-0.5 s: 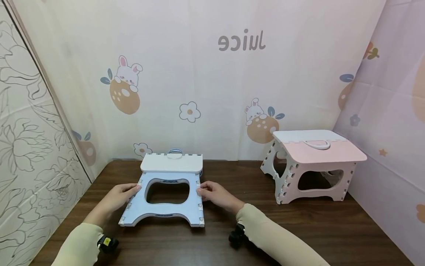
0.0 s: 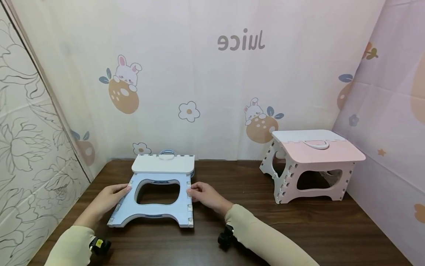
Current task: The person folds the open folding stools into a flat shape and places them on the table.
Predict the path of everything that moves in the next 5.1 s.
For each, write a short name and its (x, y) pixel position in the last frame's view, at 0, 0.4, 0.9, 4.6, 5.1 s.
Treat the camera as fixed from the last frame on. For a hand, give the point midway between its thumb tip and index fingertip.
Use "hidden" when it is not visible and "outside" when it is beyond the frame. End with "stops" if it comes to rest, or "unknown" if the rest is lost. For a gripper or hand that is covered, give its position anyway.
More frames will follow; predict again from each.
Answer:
blue and white folding stool: (158, 188) (153, 189) (146, 189) (124, 198) (125, 198)
left hand: (134, 187) (129, 186) (120, 187) unknown
right hand: (194, 191) (188, 192) (181, 192) (158, 201) (158, 201)

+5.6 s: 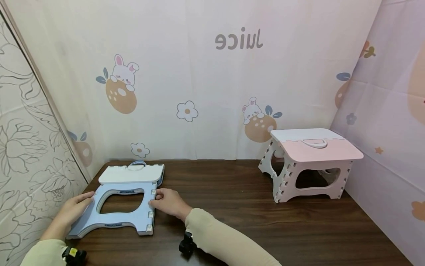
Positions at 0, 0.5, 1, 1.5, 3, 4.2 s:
left hand: (96, 194) (101, 187) (110, 184) (129, 181) (184, 190) (222, 189)
right hand: (157, 198) (157, 197) (164, 196) (180, 197) (219, 193) (255, 190)

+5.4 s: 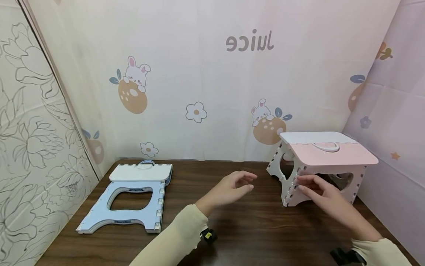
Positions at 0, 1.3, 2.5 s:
left hand: (263, 183) (299, 172) (305, 159)
right hand: (306, 183) (353, 173) (383, 163)

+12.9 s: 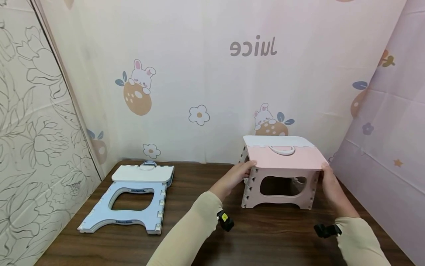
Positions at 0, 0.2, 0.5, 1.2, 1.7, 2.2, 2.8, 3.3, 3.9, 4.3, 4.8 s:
pink and white folding stool: (282, 170) (280, 170) (278, 170) (272, 170) (266, 170) (260, 170) (255, 169) (254, 169) (247, 169) (242, 170) (237, 169)
left hand: (262, 165) (260, 165) (258, 164) (249, 163) (244, 163) (237, 163) (234, 163) (231, 163) (224, 164) (218, 163) (212, 162)
right hand: (331, 160) (329, 160) (324, 158) (317, 158) (312, 158) (305, 158) (298, 158) (296, 158) (288, 159) (283, 159) (277, 160)

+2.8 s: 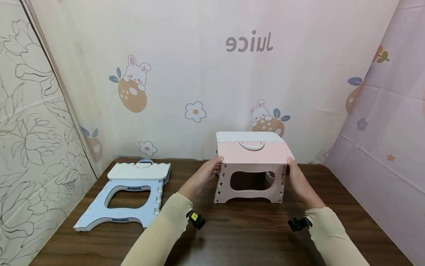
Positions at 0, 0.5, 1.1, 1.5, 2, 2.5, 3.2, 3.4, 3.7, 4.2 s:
pink and white folding stool: (252, 166) (250, 165) (243, 166) (239, 167) (234, 166) (231, 166) (229, 166) (229, 166) stops
left hand: (230, 160) (228, 160) (221, 161) (215, 161) (209, 159) (206, 159) (204, 159) (203, 159) stops
right hand: (294, 154) (292, 154) (285, 155) (280, 156) (274, 156) (271, 156) (269, 156) (268, 156) stops

